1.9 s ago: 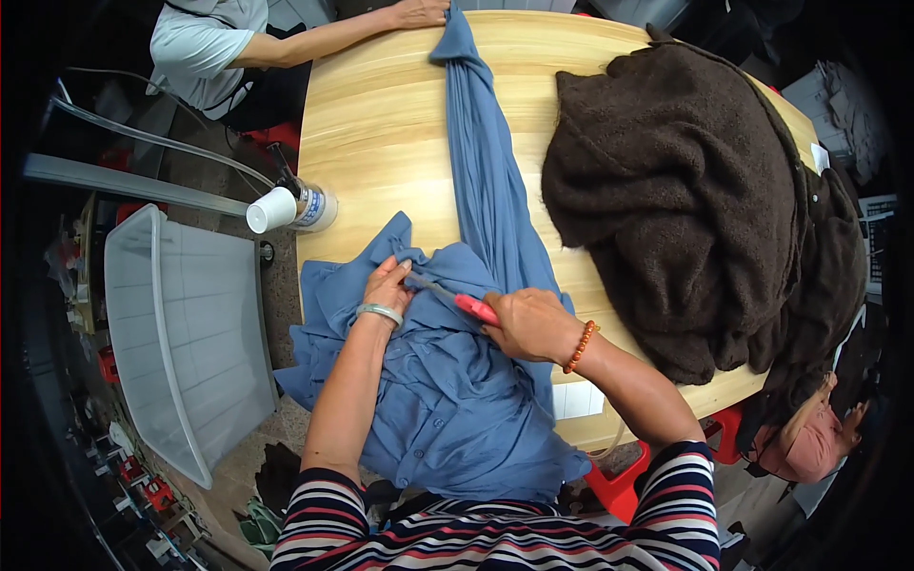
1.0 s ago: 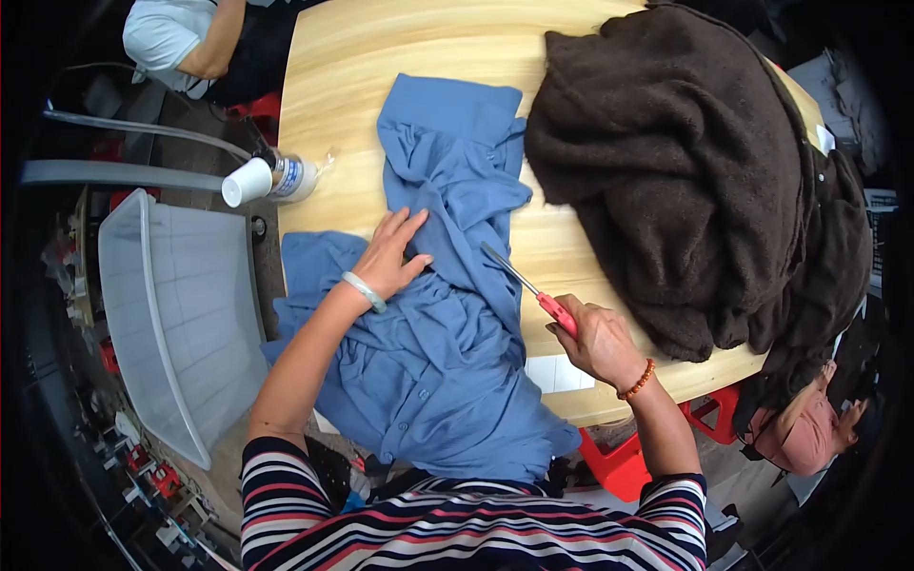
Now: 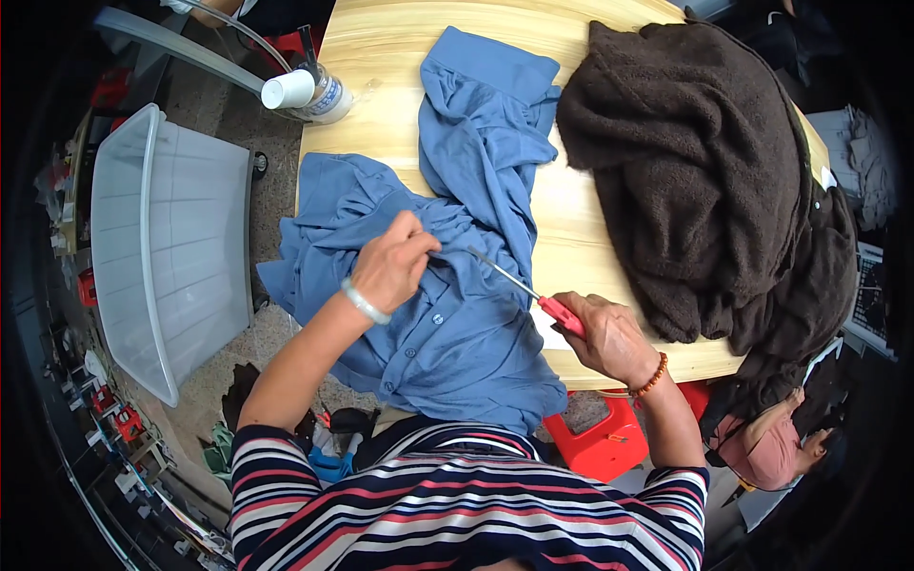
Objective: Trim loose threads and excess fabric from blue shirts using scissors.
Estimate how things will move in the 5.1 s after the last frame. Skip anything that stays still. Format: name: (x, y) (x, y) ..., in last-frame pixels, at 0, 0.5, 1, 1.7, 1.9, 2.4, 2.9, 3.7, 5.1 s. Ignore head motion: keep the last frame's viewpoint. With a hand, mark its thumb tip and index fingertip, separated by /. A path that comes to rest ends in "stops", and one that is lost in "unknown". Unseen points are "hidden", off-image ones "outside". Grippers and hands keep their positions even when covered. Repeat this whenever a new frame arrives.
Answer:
red-handled tool with metal shaft: (550, 307) (505, 305) (553, 315) (487, 413) (459, 311) (598, 307) (478, 411) (542, 337) (601, 270)
blue collared shirt: (436, 307) (426, 296) (433, 303) (424, 291) (445, 191) (536, 178) (536, 178) (536, 178) hidden
blue collared shirt: hidden hidden hidden hidden hidden (430, 312) (424, 300) (429, 296) (583, 163)
left hand: (420, 259)/(435, 245) (400, 274)/(405, 268) (413, 378)/(398, 345) (346, 312)/(353, 298) (565, 142)/(589, 133) (399, 325)/(392, 310) (400, 326)/(400, 326) (416, 292)/(395, 278) (422, 218)/(380, 202)
right hand: (563, 330)/(560, 305) (528, 331)/(532, 310) (564, 343)/(561, 318) (520, 406)/(505, 389) (500, 324)/(478, 278) (597, 328)/(595, 292) (511, 414)/(503, 390) (553, 358)/(553, 332) (597, 294)/(600, 259)

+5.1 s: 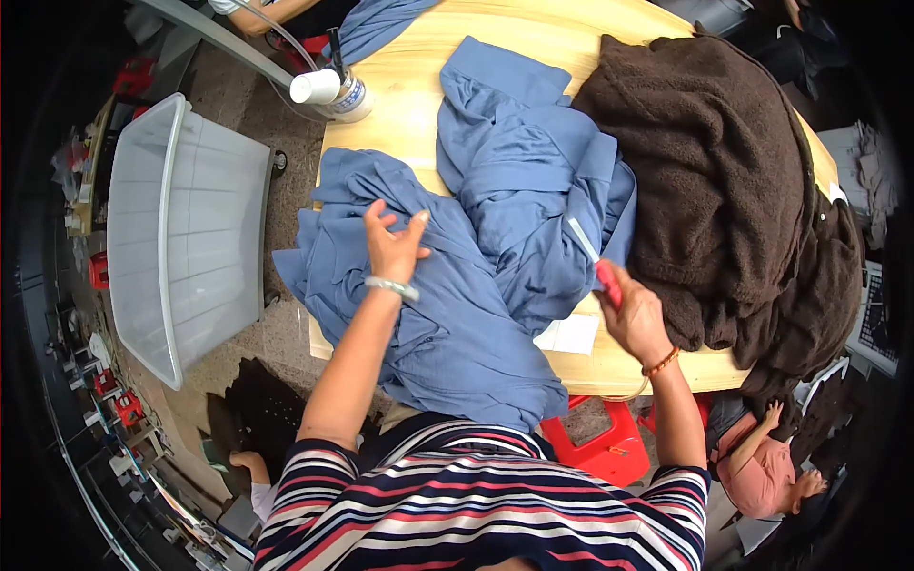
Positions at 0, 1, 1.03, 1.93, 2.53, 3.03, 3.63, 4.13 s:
red-handled tool with metal shaft: (604, 273) (519, 256) (523, 251) (530, 329) (453, 303) (546, 368) (476, 398) (472, 399)
blue collared shirt: (436, 278) (432, 212) (439, 199) (484, 187) stops
left hand: (433, 216)/(394, 199) (436, 178)/(436, 177) (451, 160)/(450, 156) (378, 316)/(372, 294) (441, 341)/(442, 313) (429, 349)/(424, 327) (412, 335)/(410, 335) (388, 366)/(383, 365)
right hand: (600, 295)/(603, 262) (525, 288)/(528, 262) (527, 281)/(530, 256) (545, 348)/(534, 317) (476, 327)/(488, 306) (556, 386)/(558, 362) (506, 409)/(513, 390) (502, 410)/(503, 399)

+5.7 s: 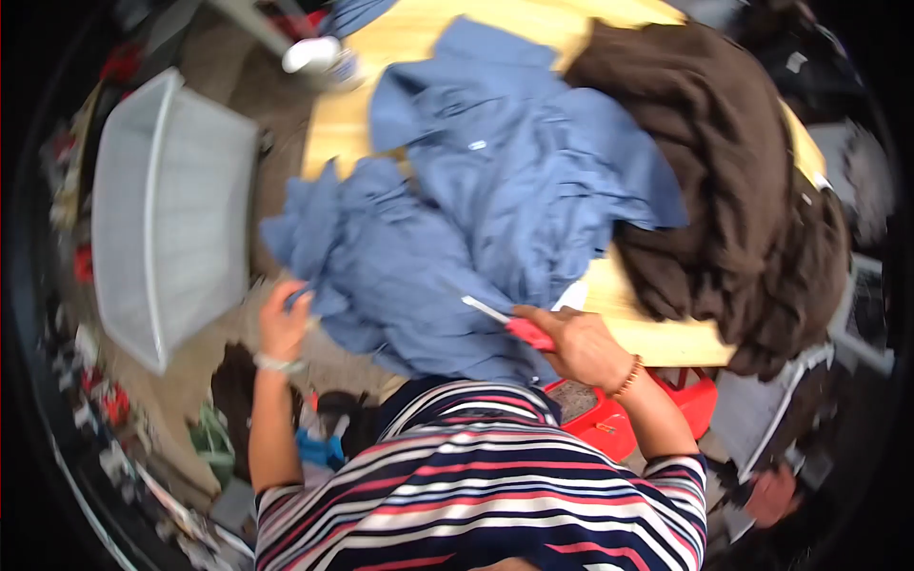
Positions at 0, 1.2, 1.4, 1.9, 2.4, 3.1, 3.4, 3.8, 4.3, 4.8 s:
red-handled tool with metal shaft: (521, 328) (495, 324) (474, 291) (517, 297) (577, 296) (497, 266) (536, 250) (556, 327) (524, 364) (471, 397)
blue collared shirt: (400, 271) (380, 272) (358, 264) (385, 275) (383, 255) (407, 287) (395, 281) (446, 316) (451, 311) (458, 309)
left hand: (304, 297)/(302, 289) (241, 283)/(239, 281) (235, 291)/(236, 285) (272, 258)/(272, 245) (200, 211)/(215, 199) (305, 263)/(301, 260) (244, 262)/(252, 240) (350, 374)/(355, 361) (416, 306)/(401, 294) (415, 331)/(410, 329)
right hand: (538, 348)/(524, 307) (508, 346)/(497, 312) (483, 312)/(479, 285) (520, 315)/(513, 293) (565, 313)/(570, 297) (496, 291)/(490, 260) (527, 273)/(529, 247) (565, 345)/(560, 322) (529, 383)/(527, 351) (488, 417)/(492, 393)

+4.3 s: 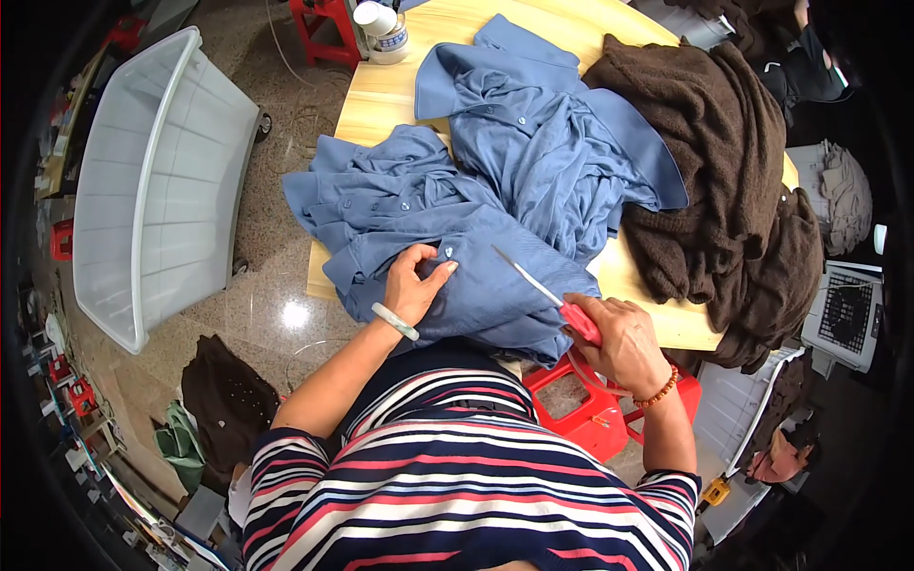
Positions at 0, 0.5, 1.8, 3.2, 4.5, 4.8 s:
red-handled tool with metal shaft: (571, 314) (515, 352) (479, 291) hidden (546, 246) (552, 272)
blue collared shirt: (478, 278) (482, 278) (457, 287) (573, 127) (570, 169) (570, 169)
blue collared shirt: (386, 193) (386, 193) (386, 193) (386, 193) (450, 258) (442, 251)
left hand: (450, 265)/(434, 253) (444, 294)/(438, 292) (418, 261)/(425, 263) (590, 197)/(601, 163) (434, 205)/(437, 208) (436, 231)/(459, 252)
right hand: (575, 334)/(575, 300) (532, 372)/(537, 345) (493, 312)/(507, 289) (592, 180)/(592, 156) (548, 266)/(548, 242) (557, 289)/(556, 266)

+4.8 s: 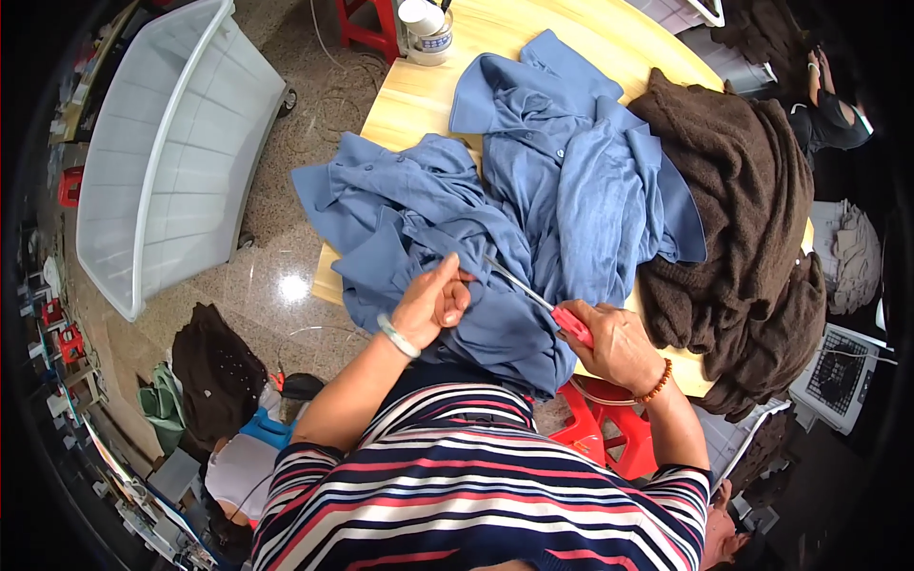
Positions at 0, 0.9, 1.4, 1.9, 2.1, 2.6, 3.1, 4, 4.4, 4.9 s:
red-handled tool with metal shaft: (563, 317) (534, 321) (519, 319) (617, 246) (642, 225) (582, 294) (518, 342) (549, 350) (561, 331) (479, 321)
blue collared shirt: (457, 278) (453, 278) (456, 266) (615, 182) (589, 227) stops
blue collared shirt: hidden hidden hidden hidden (468, 256) (468, 256) (468, 256) (437, 248) (428, 262) (417, 253)
left hand: (454, 256)/(474, 279) (457, 285)/(450, 285) (453, 290)/(446, 288) (649, 224)/(652, 218) (532, 263)/(538, 212) (445, 360)/(465, 324) (407, 238)/(403, 220) (356, 172)/(362, 151) (373, 314)/(364, 306) (400, 276)/(390, 274)
right hand: (565, 335)/(568, 312) (542, 343)/(554, 324) (535, 339)/(543, 318) (581, 232)/(575, 204) (627, 236)/(636, 216) (580, 310)/(580, 274) (519, 368)/(527, 321) (557, 364)/(558, 344) (565, 344)/(568, 327) (490, 335)/(507, 317)

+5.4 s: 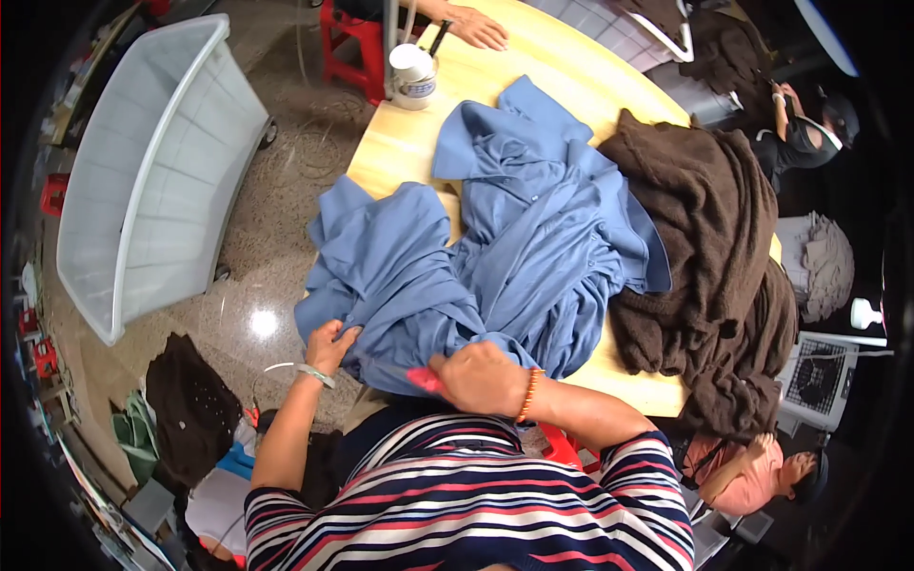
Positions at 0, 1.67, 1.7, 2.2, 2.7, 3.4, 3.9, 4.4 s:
red-handled tool with metal shaft: (420, 377) (432, 297) (428, 296) (419, 298) (602, 253) (485, 369) (587, 296) (586, 300)
blue collared shirt: (393, 285) (399, 295) (400, 295) (422, 222) (534, 215) stops
blue collared shirt: hidden hidden hidden hidden (399, 314) (398, 294) (462, 299) (467, 287)
left hand: (355, 330)/(346, 332) (343, 245)/(341, 251) (345, 244)/(342, 252) (492, 124)/(466, 125) (355, 261)/(334, 243) (345, 310)/(336, 309) (379, 237)/(376, 224) (349, 213)/(345, 211)
right hand: (441, 380)/(450, 369) (442, 316)/(459, 300) (437, 314)/(453, 298) (446, 304)/(456, 293) (589, 265)/(597, 243) (488, 388)/(480, 348) (576, 318)/(577, 297) (576, 316)/(580, 299)

